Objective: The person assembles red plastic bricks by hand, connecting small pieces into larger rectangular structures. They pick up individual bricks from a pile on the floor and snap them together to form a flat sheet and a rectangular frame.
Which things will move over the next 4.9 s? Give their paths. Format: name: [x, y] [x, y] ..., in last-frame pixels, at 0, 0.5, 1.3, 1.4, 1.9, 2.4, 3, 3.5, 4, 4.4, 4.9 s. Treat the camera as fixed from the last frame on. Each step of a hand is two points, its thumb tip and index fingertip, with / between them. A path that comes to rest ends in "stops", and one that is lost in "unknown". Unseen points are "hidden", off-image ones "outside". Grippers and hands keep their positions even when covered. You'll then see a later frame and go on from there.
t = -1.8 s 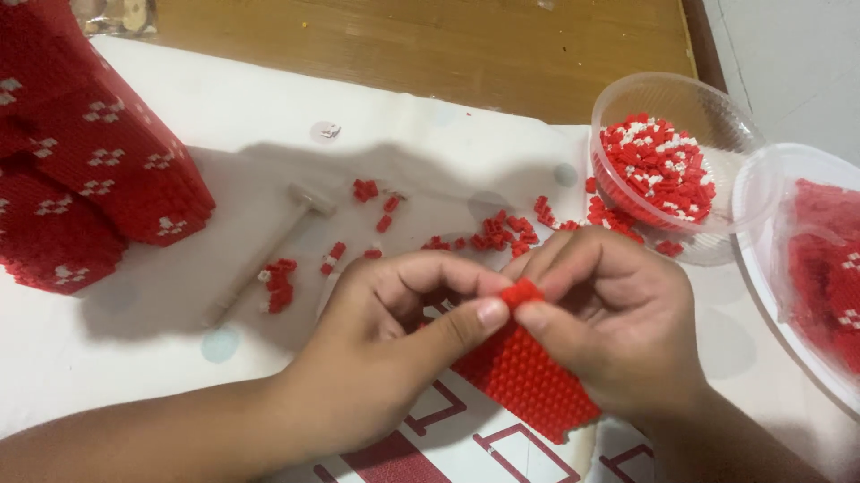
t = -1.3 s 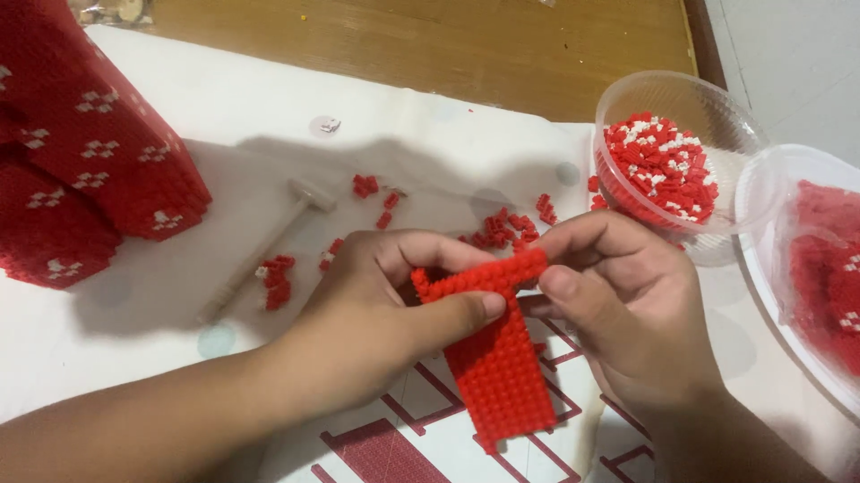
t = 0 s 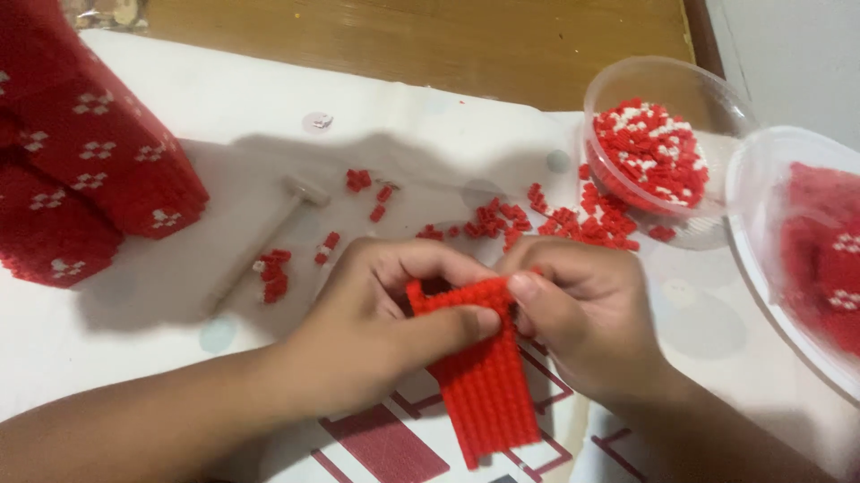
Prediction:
flat red brick sheet: [481, 369] [452, 378] [415, 413] [415, 423] [410, 418] stops
red rectangular brick frame: hidden outside outside outside outside outside outside outside [426, 91] [515, 215] [502, 228]
left hand: [495, 313]/[500, 305] [483, 309]/[479, 316] [477, 344]/[467, 329] [461, 354]/[466, 344] [505, 439]/[525, 389] [488, 354]/[508, 310] [499, 360]/[521, 322] [509, 414]/[550, 359] [356, 132]/[396, 103] [402, 194]/[452, 182] [408, 178]/[446, 193]
right hand: [509, 276]/[530, 331] [515, 305]/[521, 346] [562, 318]/[576, 307] [632, 295]/[634, 286] outside outside outside outside [462, 280]/[490, 229] [625, 171]/[594, 154] [619, 195]/[592, 166]

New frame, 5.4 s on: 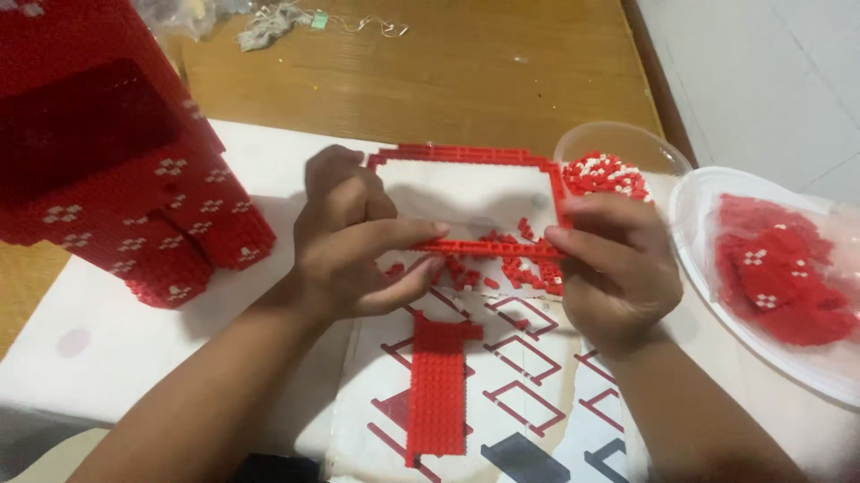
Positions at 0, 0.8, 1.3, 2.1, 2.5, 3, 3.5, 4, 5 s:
red rectangular brick frame: [464, 200] [514, 166] [514, 164] [482, 292] [498, 239] [499, 256] [509, 235] [504, 232] [455, 249]
left hand: [445, 247]/[440, 228] [428, 210]/[414, 185] [404, 192]/[403, 186] [449, 222]/[456, 227] [482, 303]/[468, 272] [471, 292]/[463, 277] [473, 310]/[461, 286] [481, 307]/[461, 282] [449, 221]/[444, 206]
right hand: [563, 226]/[556, 232] [606, 221]/[599, 224] [608, 225]/[610, 227] [510, 277]/[495, 272] [544, 243]/[523, 241] [525, 262]/[517, 262] [521, 292]/[503, 288] [520, 275]/[508, 279] [473, 293]/[477, 283]

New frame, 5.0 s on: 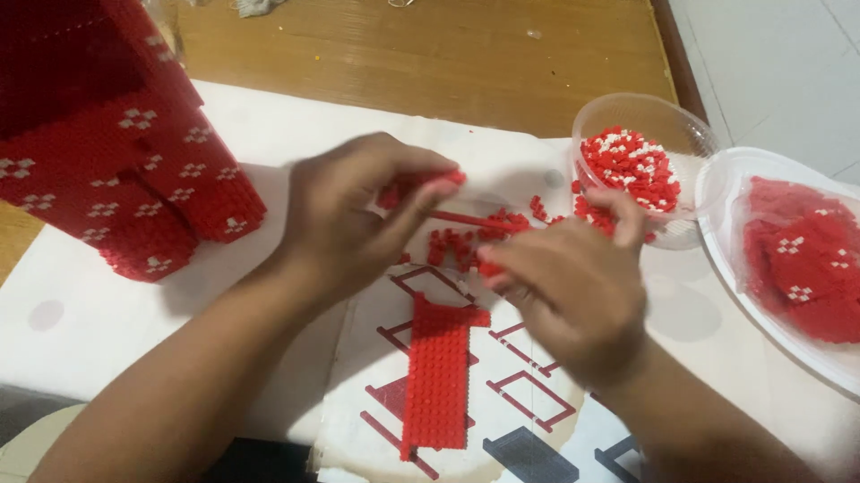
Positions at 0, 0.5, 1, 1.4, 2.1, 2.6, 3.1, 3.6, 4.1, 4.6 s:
red rectangular brick frame: [464, 219] [503, 212] [505, 213] [497, 190] [460, 230] [561, 140] [548, 145] [517, 173] [512, 192] [509, 238]
short red brick strip: hidden hidden hidden hidden [406, 136] [427, 225] [477, 301] stops
left hand: [457, 188]/[451, 171] [488, 243]/[492, 204] [489, 277]/[491, 259] [476, 268]/[480, 267] [413, 133]/[405, 138] [434, 227]/[429, 221] [417, 200]/[470, 174] [404, 146]/[441, 149] [419, 164]/[454, 168] [434, 173]/[456, 207]
right hand: [482, 272]/[487, 260] [524, 239]/[522, 220] [509, 278]/[524, 256] [542, 274]/[561, 256] [484, 282]/[490, 280] [564, 212]/[583, 245] [553, 229]/[590, 268] [543, 278]/[566, 241] [614, 175]/[636, 112] [571, 210]/[571, 225]

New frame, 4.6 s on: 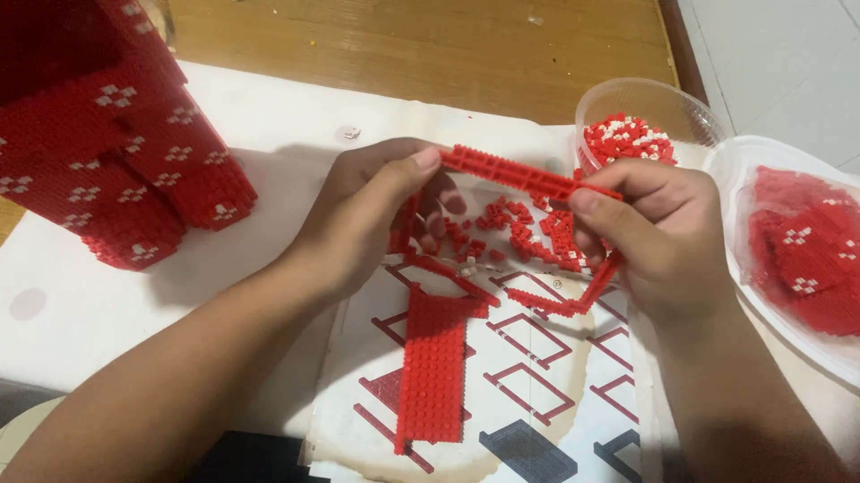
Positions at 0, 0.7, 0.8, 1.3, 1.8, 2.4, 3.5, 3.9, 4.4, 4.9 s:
red rectangular brick frame: [511, 225] [492, 264] [492, 264] [515, 265] [507, 280] [545, 277] [527, 313] [556, 330] [572, 301] [564, 318]
red brick half-frame section: hidden hidden hidden hidden hidden [402, 241] [482, 243] [388, 231] hidden hidden
small red brick piece: hidden hidden hidden hidden hidden hidden hidden hidden [478, 201] [491, 249]
left hand: [433, 155]/[455, 192] [479, 204]/[482, 224] [476, 205]/[479, 224] [473, 200]/[476, 222] [491, 224]/[489, 241] [421, 171]/[438, 199] [481, 227]/[458, 259] [427, 148]/[431, 185] [469, 204]/[485, 191] [491, 264]/[508, 205]
right hand: [577, 196]/[576, 212] [532, 233]/[530, 246] [528, 233]/[527, 249] [531, 230]/[524, 239] [515, 253]/[510, 278] [546, 233]/[501, 226] [497, 250]/[490, 258] [551, 256]/[537, 266] [522, 234]/[522, 222] [501, 283]/[502, 222]

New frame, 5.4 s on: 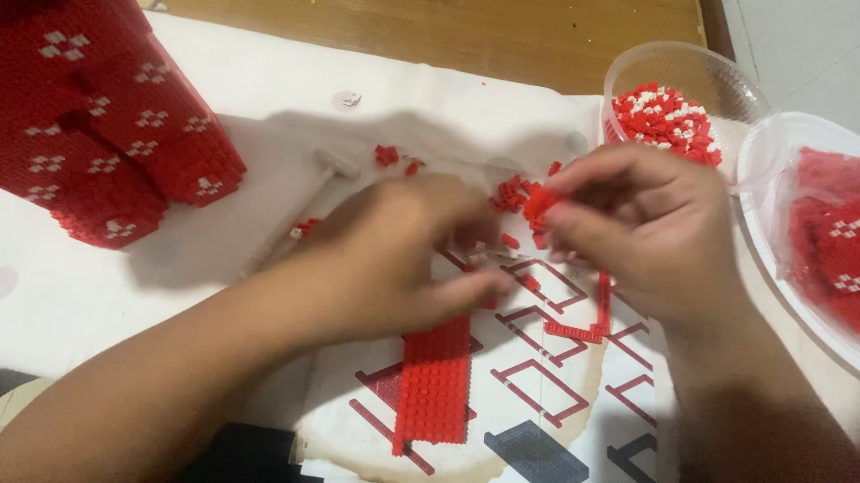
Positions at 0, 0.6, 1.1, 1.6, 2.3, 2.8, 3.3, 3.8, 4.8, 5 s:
flat red brick sheet: [435, 370] [438, 370] [481, 242] [504, 257] [502, 260] [503, 267] stops
small red brick piece: [540, 205] [603, 138] [602, 162] [547, 201] [535, 205] [532, 210] stops
left hand: [505, 292]/[487, 255] [466, 376]/[430, 298] [486, 208]/[465, 178] [495, 219]/[507, 190] [506, 233]/[516, 206] [494, 212]/[513, 207] [495, 211]/[526, 204] stops
right hand: [545, 216]/[553, 188] [610, 144]/[608, 133] [614, 160]/[610, 119] [559, 213]/[573, 178] [544, 221]/[561, 193] [542, 221]/[543, 211] [543, 218]/[544, 214] stops

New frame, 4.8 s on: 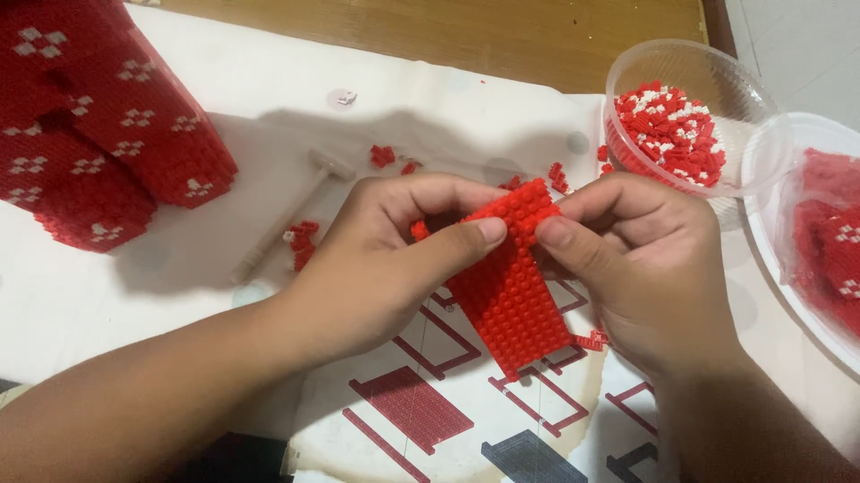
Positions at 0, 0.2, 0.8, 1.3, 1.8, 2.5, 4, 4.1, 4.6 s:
flat red brick sheet: [505, 279] [506, 279] [505, 280] [507, 284] [510, 287] [515, 289] [515, 295] [515, 295] [510, 289]
left hand: [499, 221]/[525, 216] [496, 221]/[527, 217] [497, 224]/[527, 219] [488, 224]/[524, 207] [494, 227]/[529, 221] [492, 229]/[531, 216] [492, 234]/[528, 223] [490, 237]/[526, 221] [493, 223]/[532, 214]
right hand: [543, 226]/[552, 228] [542, 225]/[552, 228] [539, 227]/[552, 228] [538, 231]/[558, 230] [539, 235]/[562, 233] [540, 233]/[563, 239] [536, 234]/[566, 244] [536, 236]/[568, 242] [535, 227]/[562, 239]

